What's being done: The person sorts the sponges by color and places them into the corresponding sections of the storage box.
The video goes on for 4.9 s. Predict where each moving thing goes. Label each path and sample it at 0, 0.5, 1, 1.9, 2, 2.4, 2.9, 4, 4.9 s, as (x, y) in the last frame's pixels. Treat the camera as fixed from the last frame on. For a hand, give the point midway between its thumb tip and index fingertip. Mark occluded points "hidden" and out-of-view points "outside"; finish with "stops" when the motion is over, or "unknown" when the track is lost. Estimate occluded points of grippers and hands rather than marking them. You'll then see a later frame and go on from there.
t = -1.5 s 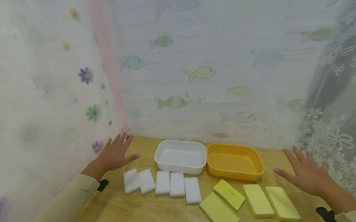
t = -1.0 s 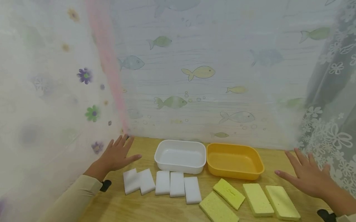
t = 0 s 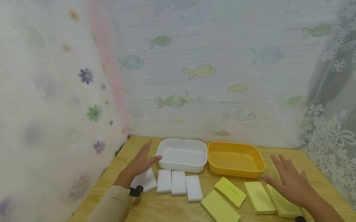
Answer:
pale yellow sponge: (220, 207) (220, 207) (220, 207) (219, 207) (219, 207) (219, 207) (219, 206) (219, 206) (218, 196)
left hand: (154, 148) (160, 149) (161, 150) stops
right hand: (266, 163) (247, 175) (232, 190) (226, 210) (226, 211) (225, 212) (226, 211) (227, 209) (224, 199)

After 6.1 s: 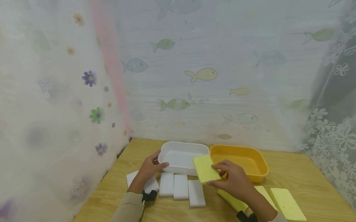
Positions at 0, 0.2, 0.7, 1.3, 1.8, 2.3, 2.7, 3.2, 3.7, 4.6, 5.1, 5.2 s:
pale yellow sponge: (206, 169) (204, 162) (198, 154) (191, 150) (183, 151) (176, 154) (174, 155) stops
right hand: (207, 176) (205, 169) (200, 160) (191, 156) (185, 156) (177, 159) (176, 162) (174, 161) (175, 157) (198, 171) (216, 175) (220, 178)

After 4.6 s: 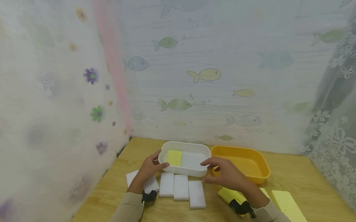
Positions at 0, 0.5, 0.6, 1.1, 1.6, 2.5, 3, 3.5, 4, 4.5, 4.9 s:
bright yellow sponge: (232, 197) (232, 197) (232, 197) (232, 197) (235, 201) (234, 199) (229, 196) (227, 194) (226, 188) (222, 176) (216, 169)
right hand: (200, 173) (218, 177) (222, 180) (233, 189) (235, 201) (237, 200) (234, 200) (233, 199) (230, 192) (225, 182) (217, 175)

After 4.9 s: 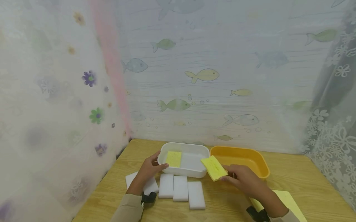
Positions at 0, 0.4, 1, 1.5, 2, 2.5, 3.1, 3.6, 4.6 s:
bright yellow sponge: (214, 168) (208, 161) (199, 155) (195, 153) (191, 158) (188, 158) (187, 159) stops
right hand: (217, 175) (210, 170) (201, 160) (197, 163) (192, 160) (189, 161) (192, 165) (190, 159) (214, 163)

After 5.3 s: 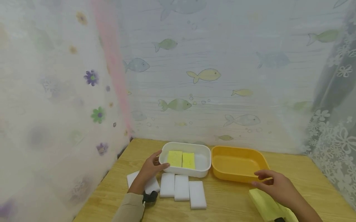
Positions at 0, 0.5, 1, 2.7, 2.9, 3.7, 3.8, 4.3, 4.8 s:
pale yellow sponge: (266, 205) (266, 205) (266, 201) (276, 194) (277, 194) (276, 195) (273, 194) (258, 184) (238, 169)
right hand: (251, 178) (267, 196) (267, 197) (280, 194) (281, 196) (282, 194) (280, 192) (262, 176) (242, 162)

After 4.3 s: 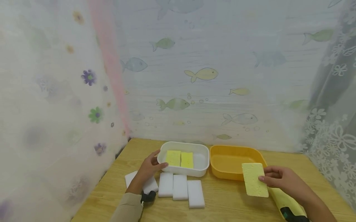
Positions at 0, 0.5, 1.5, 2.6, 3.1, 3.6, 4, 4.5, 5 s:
pale yellow sponge: (255, 179) (236, 165) (211, 155) (200, 156) (200, 159) (198, 159) stops
right hand: (260, 174) (240, 161) (214, 151) (202, 153) (202, 156) (201, 155) (202, 156) (203, 157) (204, 159)

